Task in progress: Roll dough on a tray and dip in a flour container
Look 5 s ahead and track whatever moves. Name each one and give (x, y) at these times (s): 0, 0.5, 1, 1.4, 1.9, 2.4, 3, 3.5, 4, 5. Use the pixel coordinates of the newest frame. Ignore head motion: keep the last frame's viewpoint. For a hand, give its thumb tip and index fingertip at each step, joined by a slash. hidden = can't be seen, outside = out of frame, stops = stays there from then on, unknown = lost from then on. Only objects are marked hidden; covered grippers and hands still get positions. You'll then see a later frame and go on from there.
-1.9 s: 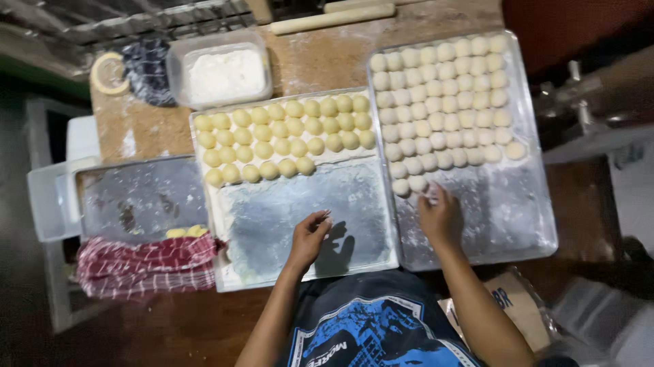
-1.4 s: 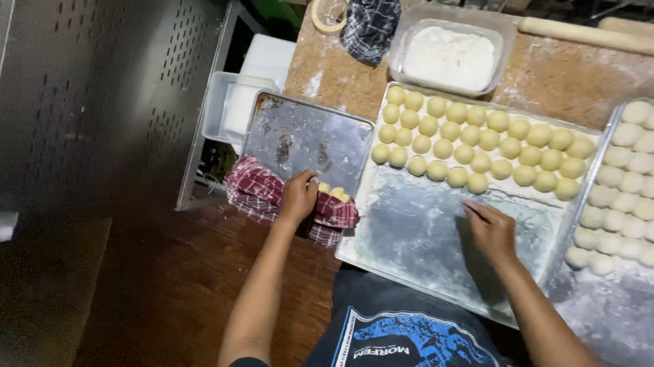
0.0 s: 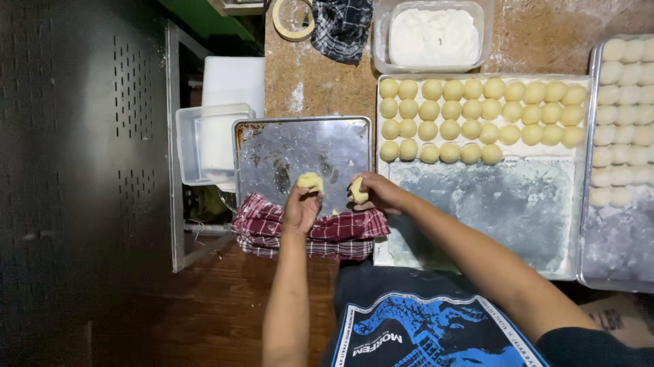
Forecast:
dough ball: (310, 183) (399, 214) (450, 217) hidden hidden hidden hidden hidden hidden hidden
dough ball: (358, 191) (448, 201) (506, 224) (520, 232) hidden hidden hidden hidden hidden hidden
left hand: (309, 193)/(309, 176) (409, 225)/(404, 202) (453, 233)/(458, 212) (486, 217)/(484, 190) (487, 222)/(491, 203) (520, 226)/(521, 221) (471, 212)/(468, 210) (450, 224)/(449, 219) (459, 225)/(458, 222) (480, 212)/(479, 209)
right hand: (358, 188)/(350, 181) (431, 200)/(439, 187) (491, 223)/(508, 213) (523, 235)/(517, 224) (502, 214)/(502, 202) (498, 217)/(503, 209) (517, 212)/(522, 209) (525, 226)/(529, 225) (518, 230)/(520, 230) (474, 215)/(478, 213)

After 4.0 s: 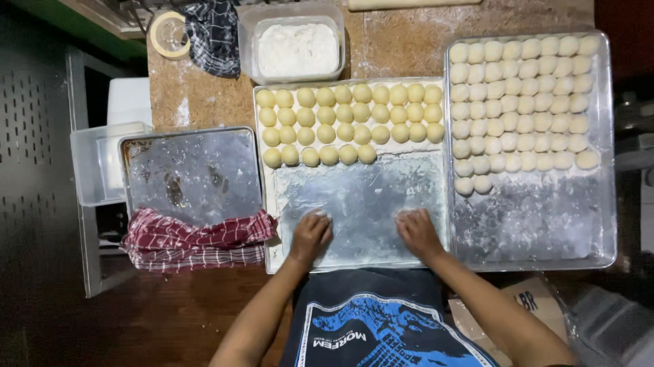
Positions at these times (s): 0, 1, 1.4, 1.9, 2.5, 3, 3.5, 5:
left hand: (331, 223)/(331, 219) (354, 208)/(353, 205) (355, 201)/(352, 198) (326, 210)/(322, 213) (353, 195)/(352, 192) (328, 220)/(325, 221) (356, 217)/(354, 216) (350, 201)/(347, 199)
right hand: (395, 223)/(398, 222) (355, 212)/(359, 210) (356, 205)/(359, 202) (392, 209)/(392, 209) (358, 197)/(362, 193) (393, 218)/(399, 218) (360, 218)/(363, 215) (369, 201)/(369, 200)

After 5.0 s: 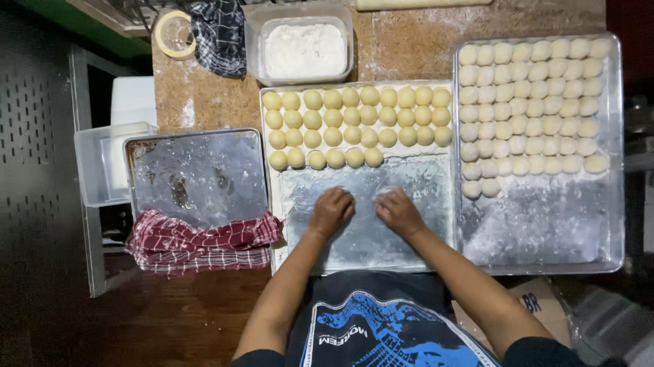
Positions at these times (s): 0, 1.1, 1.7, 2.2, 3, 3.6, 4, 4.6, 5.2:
dough ball: hidden hidden (339, 213) (339, 216) (348, 222) (301, 54) (301, 69) (297, 69) hidden
dough ball: hidden (397, 213) (392, 214) (388, 220) (388, 220) (322, 53) (318, 68) (318, 58) hidden
left hand: (355, 202)/(352, 200) (343, 203)/(339, 205) (343, 217)/(340, 203) (339, 222)/(335, 206) (349, 222)/(351, 214) (307, 53)/(303, 48) (302, 65)/(302, 63) (294, 62)/(294, 59) (288, 60)/(292, 55)
right hand: (374, 203)/(374, 201) (398, 229)/(414, 202) (385, 223)/(389, 206) (384, 229)/(385, 214) (385, 221)/(383, 213) (312, 59)/(319, 49) (313, 78)/(319, 69) (314, 69)/(321, 68) (310, 59)/(313, 49)

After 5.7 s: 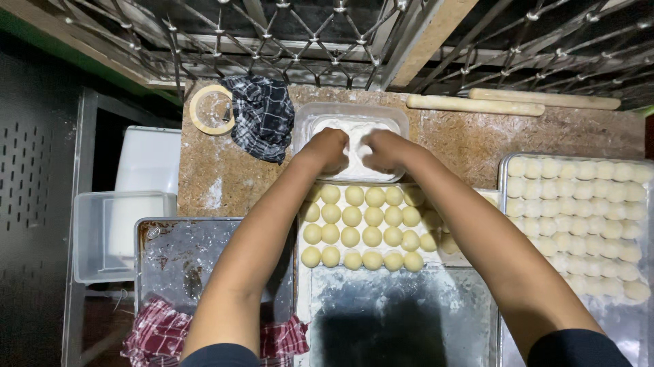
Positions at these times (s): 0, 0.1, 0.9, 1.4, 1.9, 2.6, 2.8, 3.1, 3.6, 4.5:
red checkered cloth: (174, 334) (174, 334) (174, 334) (174, 334) (174, 334) (174, 334) (174, 334) (174, 334) (174, 334) (222, 357)
dough ball: hidden hidden (398, 263) (453, 319) (511, 342) (606, 336) (591, 327) (570, 313) stops
dough ball: hidden hidden (477, 301) (583, 328) (555, 310) stops
left hand: (344, 158)/(348, 148) (345, 157)/(346, 140) (400, 262)/(403, 255) (465, 326)/(465, 316) (528, 351)/(525, 344) (464, 342)/(461, 323) (456, 334)/(452, 317) (453, 335)/(451, 319) (322, 335)/(322, 335) (194, 363)/(189, 361)
right hand: (364, 162)/(362, 152) (363, 163)/(359, 150) (465, 305)/(465, 288) (573, 342)/(597, 331) (533, 344)/(520, 319) (580, 343)/(598, 334) (584, 339)/(604, 329) (569, 315)/(583, 306) (537, 310)/(527, 302) (273, 366)/(278, 358)

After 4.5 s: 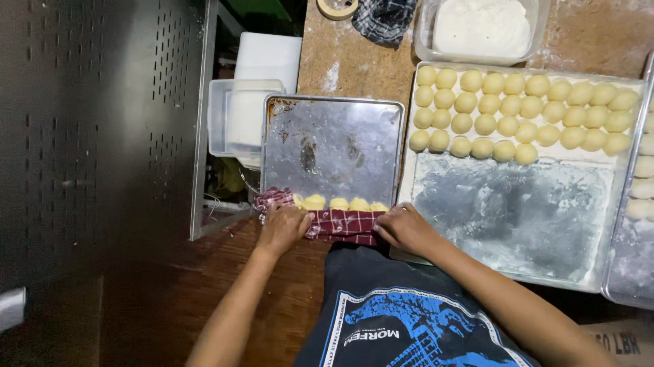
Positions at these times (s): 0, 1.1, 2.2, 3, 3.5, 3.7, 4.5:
yellow dough piece: (297, 201) (280, 200) (278, 176) (330, 162) (494, 207) (492, 208) (486, 214)
yellow dough piece: (315, 203) (289, 203) (304, 174) (573, 198) (550, 219) (553, 220) (562, 224)
left hand: (311, 217)/(304, 219) (287, 211)/(276, 193) (275, 177)/(277, 170) (326, 161)/(333, 151) (499, 232)/(501, 206) (504, 201)/(503, 183) (491, 232)/(493, 221)
right hand: (377, 231)/(379, 227) (294, 205)/(295, 200) (298, 162)/(299, 168) (570, 185)/(573, 184) (525, 217)/(545, 205) (526, 200)/(531, 190) (543, 237)/(549, 228)

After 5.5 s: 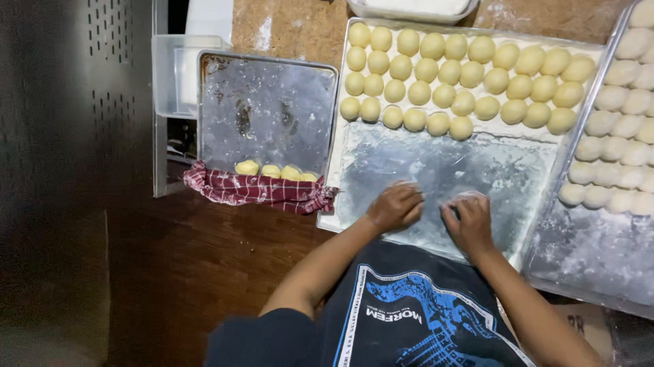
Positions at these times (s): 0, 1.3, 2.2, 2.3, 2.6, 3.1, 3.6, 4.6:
left hand: (427, 203)/(423, 200) (437, 188)/(434, 182) (430, 166)/(428, 162) (413, 169)/(408, 169) (426, 166)/(423, 163) (397, 186)/(395, 184) (422, 197)/(422, 194) (403, 199)/(402, 197)
right hand: (442, 206)/(447, 206) (434, 191)/(439, 187) (441, 170)/(449, 170) (457, 178)/(464, 178) (442, 175)/(448, 172) (463, 199)/(468, 195) (438, 202)/(443, 198) (460, 215)/(461, 213)

